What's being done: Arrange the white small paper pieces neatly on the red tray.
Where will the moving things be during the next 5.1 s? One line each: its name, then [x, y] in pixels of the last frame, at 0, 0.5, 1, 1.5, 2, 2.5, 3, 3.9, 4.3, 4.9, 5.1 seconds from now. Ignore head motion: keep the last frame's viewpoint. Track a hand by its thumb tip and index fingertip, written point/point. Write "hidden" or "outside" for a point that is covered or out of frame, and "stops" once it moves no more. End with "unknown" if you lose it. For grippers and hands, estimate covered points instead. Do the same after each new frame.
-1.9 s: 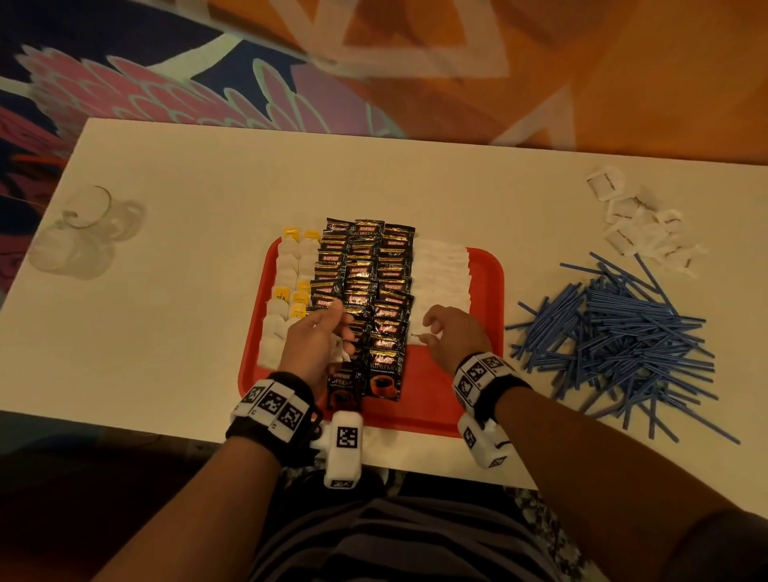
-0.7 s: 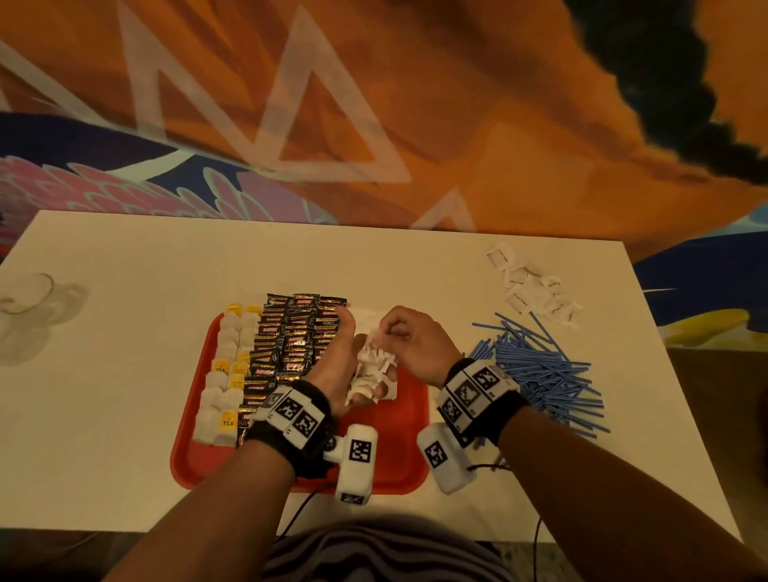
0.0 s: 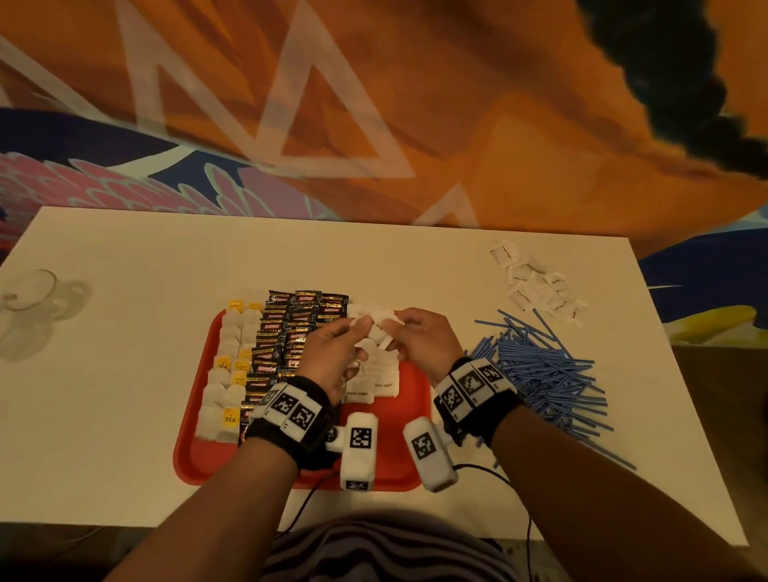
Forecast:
white sugar packet: [379, 330] [378, 338] [377, 380] [383, 393] [378, 395] [381, 396] [385, 395] [385, 395] [385, 395] [385, 395] hidden
white sugar packet: hidden hidden hidden hidden hidden hidden hidden [406, 316] [396, 327] [363, 354] [360, 375]
left hand: [369, 318]/[370, 323] [363, 333]/[362, 332] [331, 347]/[334, 357] [313, 379]/[315, 386] [311, 380]/[312, 386] [310, 381]/[314, 390] [340, 313]/[376, 343] [397, 303]/[400, 315] [385, 300]/[388, 319] [350, 327]/[356, 341] [313, 343]/[319, 366]
right hand: [380, 321]/[383, 326] [390, 325]/[396, 315] [380, 380]/[388, 381] [388, 392]/[398, 391] [383, 390]/[383, 386] [380, 396]/[375, 380] [365, 361]/[367, 355] [415, 304]/[416, 308] [400, 312]/[401, 323] [365, 357]/[373, 353] [368, 377]/[377, 371]

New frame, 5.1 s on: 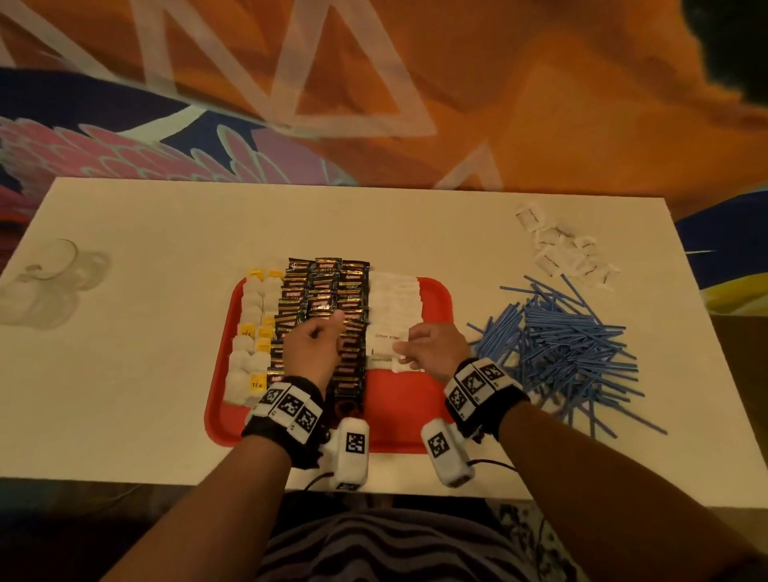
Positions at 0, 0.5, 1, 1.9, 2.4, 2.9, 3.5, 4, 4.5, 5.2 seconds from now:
white sugar packet: [385, 341] [385, 367] [380, 368] [381, 368] [381, 368] [381, 368] [381, 368] hidden hidden hidden
white sugar packet: hidden hidden hidden [350, 348] [404, 305] [407, 302] [394, 322] [405, 367] [407, 368] hidden
left hand: [338, 309]/[345, 332] [295, 347]/[304, 365] [290, 342]/[300, 361] [321, 284]/[338, 283] [396, 307]/[389, 287] [390, 294]/[393, 293] [380, 305]/[375, 302] [366, 355]/[375, 355] [374, 375]/[385, 367] [391, 374]/[397, 362]
right hand: [393, 343]/[402, 337] [393, 367]/[400, 366] [390, 366]/[402, 364] [350, 336]/[361, 345] [415, 290]/[415, 298] [401, 313]/[409, 305] [395, 324]/[406, 326] [407, 364]/[419, 361] [405, 366]/[422, 357] [418, 360]/[411, 350]

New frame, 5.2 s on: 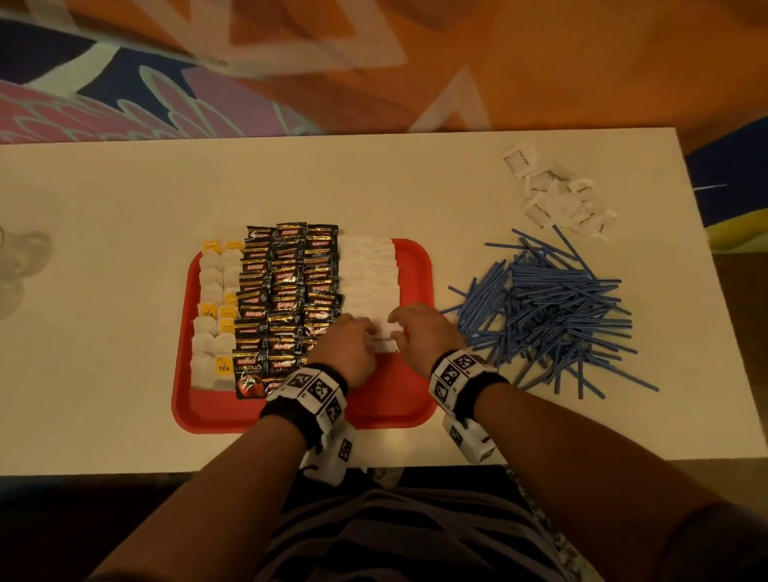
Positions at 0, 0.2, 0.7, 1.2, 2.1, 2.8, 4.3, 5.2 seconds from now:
handful of white sugar packets: [536, 181] [536, 181] [536, 181] [547, 176] [478, 244] [358, 297] hidden [270, 375]
white sugar packet: hidden hidden hidden hidden hidden hidden [370, 297] [358, 347]
left hand: [367, 348]/[374, 333] [418, 308]/[421, 301] [544, 228]/[532, 194] [551, 207]/[546, 184] [476, 235]/[492, 238] [333, 242]/[368, 277] [359, 293]/[361, 293] [267, 332]/[282, 346]
right hand: [395, 331]/[388, 319] [435, 320]/[429, 311] [552, 295]/[541, 290] [564, 279]/[556, 273] [508, 247]/[509, 244] [349, 314]/[370, 290] [369, 295]/[370, 296] [363, 352]/[372, 342]

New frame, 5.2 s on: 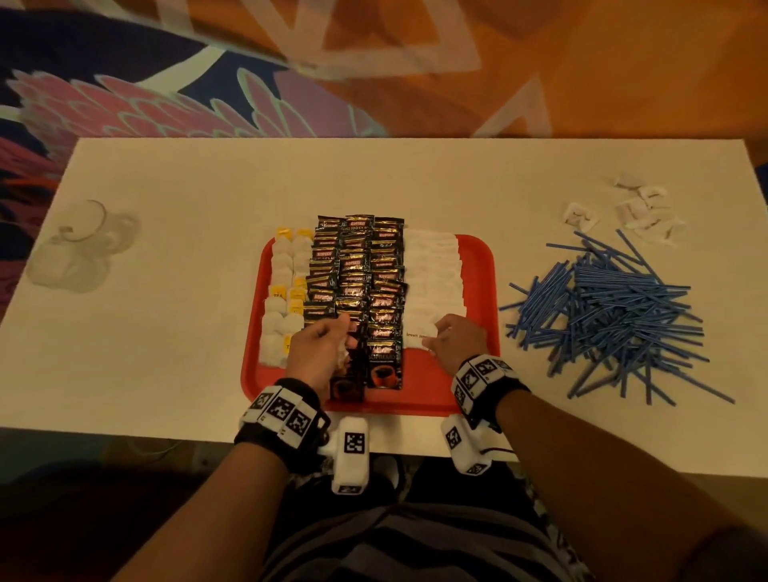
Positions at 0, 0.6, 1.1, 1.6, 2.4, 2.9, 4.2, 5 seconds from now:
handful of white sugar packets: [343, 352] [346, 345] [372, 318] [419, 268] hidden hidden [359, 342] [412, 295]
white sugar packet: hidden hidden hidden [447, 255] [436, 250] [436, 295] [441, 339] [454, 339]
left hand: [343, 311]/[354, 326] [345, 308]/[356, 322] [349, 266]/[388, 294] [415, 229]/[437, 259] [430, 248]/[422, 237] [410, 264]/[417, 275] [352, 303]/[367, 322] [387, 231]/[399, 249]
right hand: [424, 341]/[432, 332] [427, 338]/[418, 329] [413, 301]/[413, 299] [431, 254]/[438, 255] [442, 237]/[448, 239] [438, 295]/[453, 306] [442, 341]/[435, 331] [416, 285]/[424, 286]

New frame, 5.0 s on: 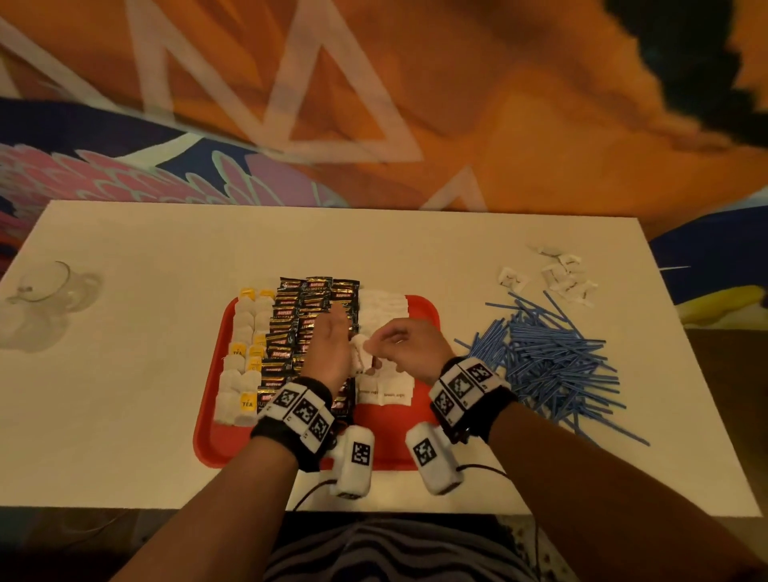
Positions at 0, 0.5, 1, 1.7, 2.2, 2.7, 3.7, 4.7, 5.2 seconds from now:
white sugar packet: hidden [391, 332] [391, 323] [371, 333] [370, 366] [384, 403] [373, 402] stops
left hand: [335, 298]/[348, 313] [386, 317]/[382, 341] [375, 312]/[373, 323] [365, 339]/[367, 334] [362, 367]/[362, 364] [317, 373]/[323, 382] [305, 379]/[310, 385] [399, 335]/[400, 339] [378, 328]/[380, 338]
right hand: [362, 345]/[370, 345] [390, 308]/[395, 307] [393, 299]/[389, 309] [380, 333]/[386, 324] [374, 373]/[384, 360] [387, 405]/[399, 396] [381, 403]/[373, 389] [393, 341]/[396, 334] [388, 336]/[393, 320]

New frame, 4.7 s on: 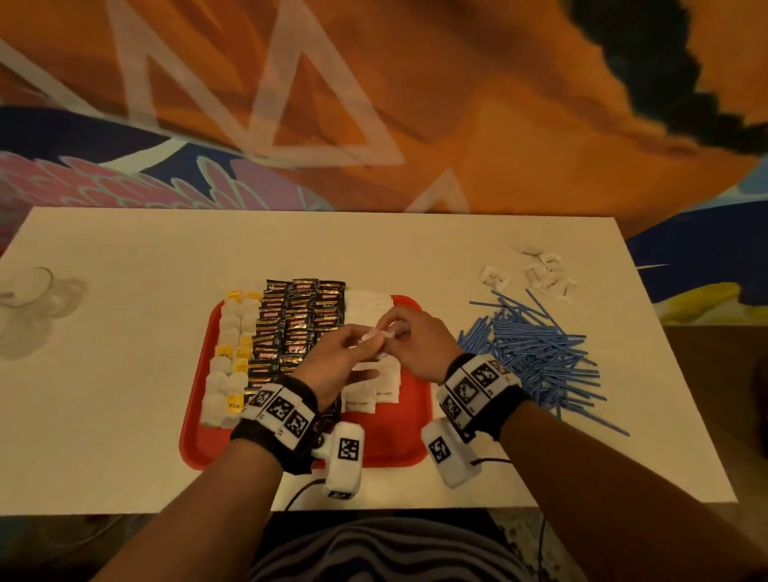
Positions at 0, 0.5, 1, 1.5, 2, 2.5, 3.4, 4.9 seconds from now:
white sugar packet: [377, 337] [371, 345] [375, 326] [373, 338] [387, 390] [385, 402] [382, 404] hidden
left hand: [381, 332]/[383, 336] [361, 325]/[363, 336] [356, 333]/[359, 329] [362, 335]/[365, 334] [342, 377]/[347, 382] [348, 412]/[363, 402] [352, 417]/[370, 402] [508, 284]/[508, 264]
right hand: [376, 338]/[378, 331] [370, 333]/[375, 317] [363, 331]/[371, 321] [381, 311]/[383, 318] [387, 392]/[394, 390] [388, 404]/[404, 398] [394, 396]/[403, 389] [568, 317]/[570, 313]

